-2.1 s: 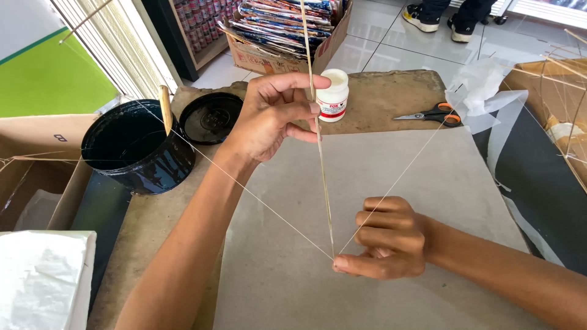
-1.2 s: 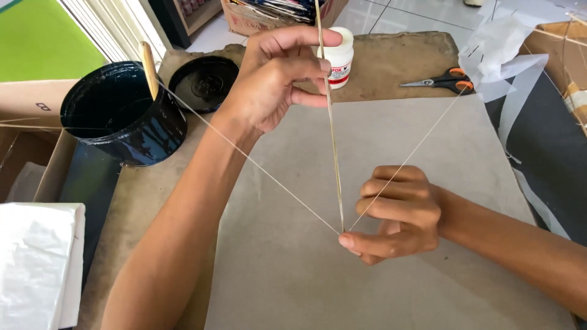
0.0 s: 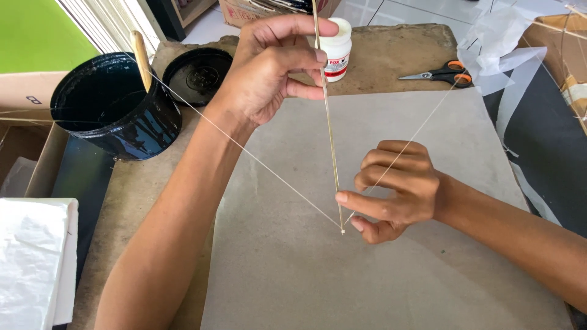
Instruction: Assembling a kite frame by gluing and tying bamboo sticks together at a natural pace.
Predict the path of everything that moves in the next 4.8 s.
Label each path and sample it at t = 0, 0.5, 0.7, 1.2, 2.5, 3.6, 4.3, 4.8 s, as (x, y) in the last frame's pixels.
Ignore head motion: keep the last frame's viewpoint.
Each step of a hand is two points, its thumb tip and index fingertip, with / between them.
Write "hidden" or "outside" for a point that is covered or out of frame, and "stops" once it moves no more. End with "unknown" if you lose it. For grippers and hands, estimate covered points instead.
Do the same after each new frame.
bamboo kite frame with string: (322, 66) (322, 69) (321, 67) (323, 69) (336, 108) (347, 108) (342, 106) (341, 107)
left hand: (327, 60)/(338, 31) (326, 63)/(338, 34) (326, 62)/(338, 32) (330, 66)/(339, 36) (343, 195)/(354, 175) (308, 110)/(311, 89) (338, 68)/(342, 57) (338, 71)/(337, 57)
right hand: (360, 217)/(338, 198) (363, 238)/(344, 234) (363, 240)/(342, 237) (369, 220)/(362, 180) (388, 106)/(391, 72) (399, 71)/(386, 36) (386, 82)/(380, 30) (386, 83)/(381, 35)

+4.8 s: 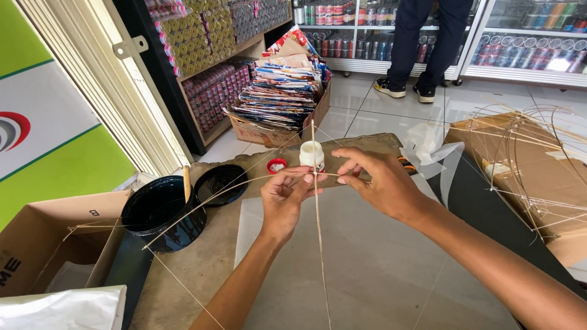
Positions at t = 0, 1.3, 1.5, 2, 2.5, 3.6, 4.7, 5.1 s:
bamboo kite frame with string: (316, 197) (314, 201) (314, 200) (297, 196) (280, 186) (292, 190) (290, 189) (282, 188)
left hand: (311, 176)/(310, 167) (309, 178)/(307, 171) (308, 178)/(307, 171) (293, 172)/(291, 165) (273, 162)/(271, 159) (287, 170)/(284, 165) (283, 169)/(281, 163) (274, 168)/(272, 163)
right hand: (343, 180)/(333, 153) (340, 181)/(331, 154) (339, 181)/(330, 155) (352, 157)/(354, 124) (329, 166)/(327, 145) (312, 162)/(313, 149) (314, 163)/(314, 144) (360, 150)/(351, 141)

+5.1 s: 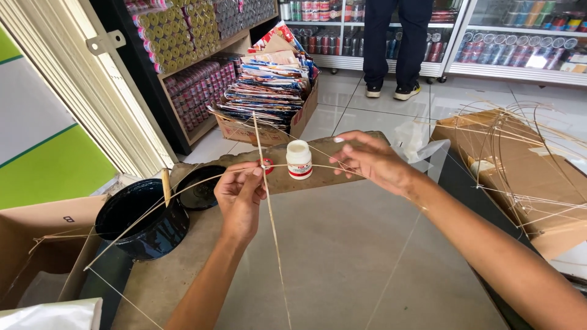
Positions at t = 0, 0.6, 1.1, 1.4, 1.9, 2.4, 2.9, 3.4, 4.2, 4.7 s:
bamboo kite frame with string: (267, 191) (254, 189) (253, 181) (259, 185) (251, 196) (238, 208) (218, 216) (215, 216) (213, 217) (209, 215)
left hand: (258, 170)/(256, 165) (246, 168)/(242, 163) (235, 178)/(238, 159) (250, 173)/(233, 202) (322, 178)/(328, 172) (308, 182)/(307, 186) (325, 192)/(326, 193) (316, 188)/(317, 196) (312, 189)/(312, 199) (306, 189)/(307, 200)
right hand: (346, 150)/(336, 140) (351, 189)/(339, 143) (351, 183)/(348, 137) (355, 179)/(351, 137) (353, 175)/(345, 141) (356, 201)/(347, 166) (356, 211)/(350, 181) (366, 223)/(355, 202) (370, 218)/(361, 204) (366, 221)/(357, 205)

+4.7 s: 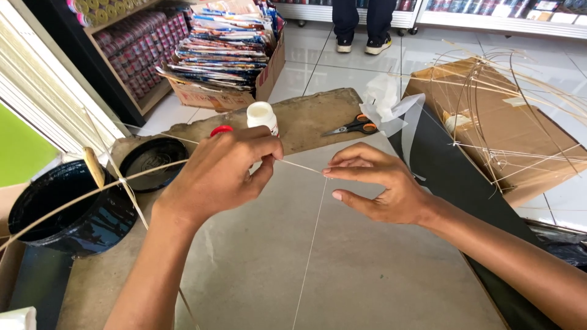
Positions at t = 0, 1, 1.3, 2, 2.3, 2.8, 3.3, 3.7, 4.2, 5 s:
bamboo kite frame with string: (137, 205) (131, 210) (130, 208) (124, 210) (123, 210) (123, 209) (124, 211) (126, 208) (143, 215) (185, 215)
left hand: (264, 161)/(266, 174) (263, 164)/(267, 176) (262, 163)/(266, 174) (259, 162)/(264, 175) (257, 162)/(263, 173) (259, 164)/(265, 175) (259, 163)/(266, 175) (257, 164)/(265, 175) (270, 166)/(275, 173) (296, 174)/(300, 170)
right hand: (335, 192)/(324, 175) (335, 183)/(315, 178) (343, 190)/(331, 184) (340, 194)/(317, 187) (346, 192)/(333, 192) (336, 203)/(310, 183) (333, 203)/(307, 174) (347, 199)/(332, 189) (309, 185)/(304, 150) (320, 175)/(318, 137)

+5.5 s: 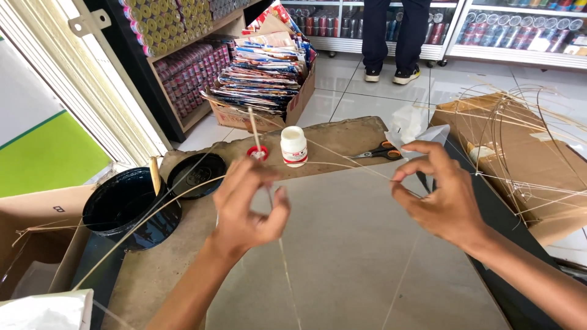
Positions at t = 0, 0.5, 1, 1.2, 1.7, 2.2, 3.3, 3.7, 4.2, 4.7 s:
bamboo kite frame with string: (271, 197) (286, 189) (292, 189) (300, 193) (291, 192) (292, 190) (294, 191) stops
left hand: (281, 189)/(285, 181) (251, 177)/(256, 159) (249, 171)/(252, 161) (258, 172)/(255, 166) (245, 170)/(242, 167) (246, 173)/(242, 170) (249, 175)/(245, 172) stops
right hand: (399, 188)/(400, 151) (409, 183)/(418, 146) (397, 187)/(404, 148) (360, 178)/(357, 141) (333, 126)/(329, 114) (301, 146)/(296, 131) (310, 142)/(303, 128) (306, 149)/(298, 137) stops

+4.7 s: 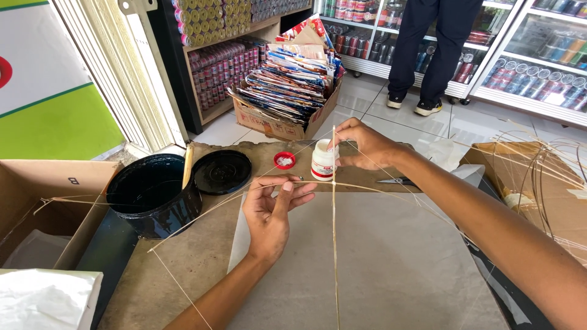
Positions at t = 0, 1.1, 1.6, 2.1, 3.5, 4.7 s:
bamboo kite frame with string: (334, 209) (344, 217) (368, 220) (404, 241) (434, 257) (436, 255)
left hand: (286, 183)/(286, 180) (298, 186)/(294, 184) (307, 188)/(304, 181) (311, 189)/(309, 183) (333, 196)/(329, 204) (321, 201)/(316, 199)
right hand: (337, 166)/(335, 150) (322, 192)/(306, 169) (348, 185)/(335, 163) (387, 205)/(365, 175) (304, 227)/(284, 206) (335, 204)/(320, 172)

